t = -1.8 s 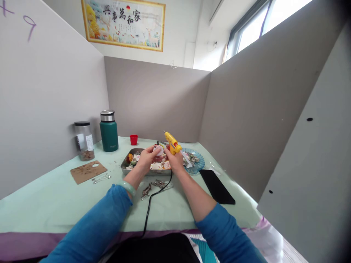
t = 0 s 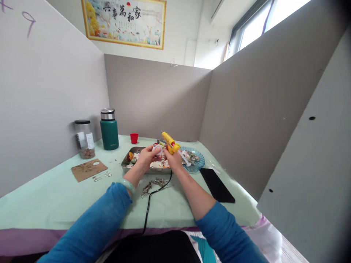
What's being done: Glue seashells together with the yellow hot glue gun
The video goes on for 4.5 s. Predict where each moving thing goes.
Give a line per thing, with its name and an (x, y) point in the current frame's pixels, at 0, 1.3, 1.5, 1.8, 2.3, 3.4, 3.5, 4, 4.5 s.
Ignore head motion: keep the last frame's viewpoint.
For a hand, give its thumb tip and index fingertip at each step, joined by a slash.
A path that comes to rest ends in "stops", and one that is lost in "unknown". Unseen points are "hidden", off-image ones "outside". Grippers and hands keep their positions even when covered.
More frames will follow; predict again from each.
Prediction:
yellow hot glue gun: (171, 142) (170, 143) (171, 142) (169, 142) (162, 147) stops
white seashell piece: (159, 149) (158, 149) (157, 149) (152, 146) (145, 143) stops
left hand: (162, 149)/(161, 149) (162, 148)/(160, 149) (160, 147)/(159, 147) (155, 144)/(153, 144) (151, 142)/(148, 142) stops
right hand: (165, 149)/(165, 146) (164, 148)/(165, 146) (164, 147)/(165, 146) (163, 147)/(163, 147) (158, 153)/(159, 156) stops

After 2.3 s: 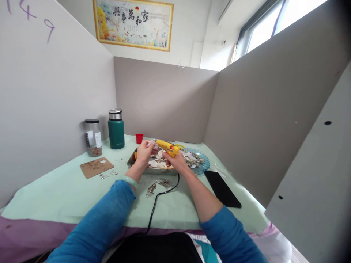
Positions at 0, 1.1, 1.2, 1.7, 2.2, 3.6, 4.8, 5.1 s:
white seashell piece: (151, 143) (152, 144) (152, 144) (152, 144) (152, 144) (152, 144) (162, 148) (163, 149)
left hand: (157, 143)/(154, 142) (157, 143)/(154, 143) (157, 143)/(154, 144) (155, 144)/(154, 144) (156, 143)/(154, 144) (156, 144)/(155, 144) (167, 149)/(165, 148) (167, 149)/(165, 149)
right hand: (163, 153)/(164, 157) (163, 153)/(166, 159) (163, 153)/(166, 159) (163, 153)/(166, 158) (164, 153)/(167, 158) (163, 153)/(166, 157) (168, 149)/(168, 151) (168, 149)/(169, 151)

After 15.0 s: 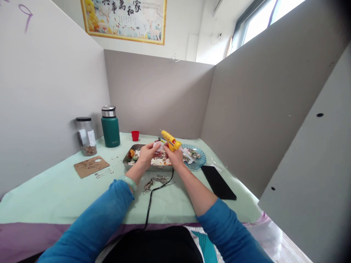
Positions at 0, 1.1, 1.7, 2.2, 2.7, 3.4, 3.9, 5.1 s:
yellow hot glue gun: (171, 140) (165, 144) (165, 144) (164, 145) (165, 144) (164, 145) (170, 140) (171, 140)
white seashell piece: (159, 147) (150, 142) (150, 141) (149, 141) (150, 141) (149, 141) (153, 142) (159, 146)
left hand: (161, 145)/(161, 146) (153, 140)/(152, 141) (155, 141)/(154, 142) (155, 141)/(154, 142) (155, 141)/(154, 142) (155, 141)/(154, 142) (157, 142)/(155, 142) (163, 145)/(163, 145)
right hand: (164, 146)/(164, 145) (161, 150)/(163, 155) (161, 149)/(163, 154) (160, 150)/(163, 154) (161, 149)/(163, 154) (160, 150)/(162, 153) (164, 147)/(164, 148) (165, 145)/(166, 150)

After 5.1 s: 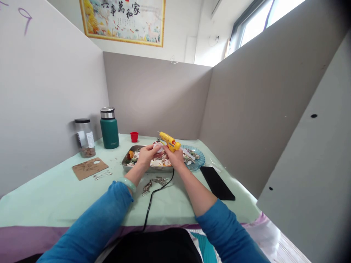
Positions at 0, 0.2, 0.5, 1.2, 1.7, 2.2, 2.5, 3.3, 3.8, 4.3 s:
white seashell piece: (159, 148) (158, 147) (158, 148) (158, 148) (158, 148) (153, 145) (147, 142) stops
left hand: (162, 146)/(162, 146) (161, 146)/(161, 147) (161, 145)/(161, 147) (161, 146)/(161, 148) (161, 146)/(160, 148) (156, 143)/(155, 144) (151, 141)/(150, 142) stops

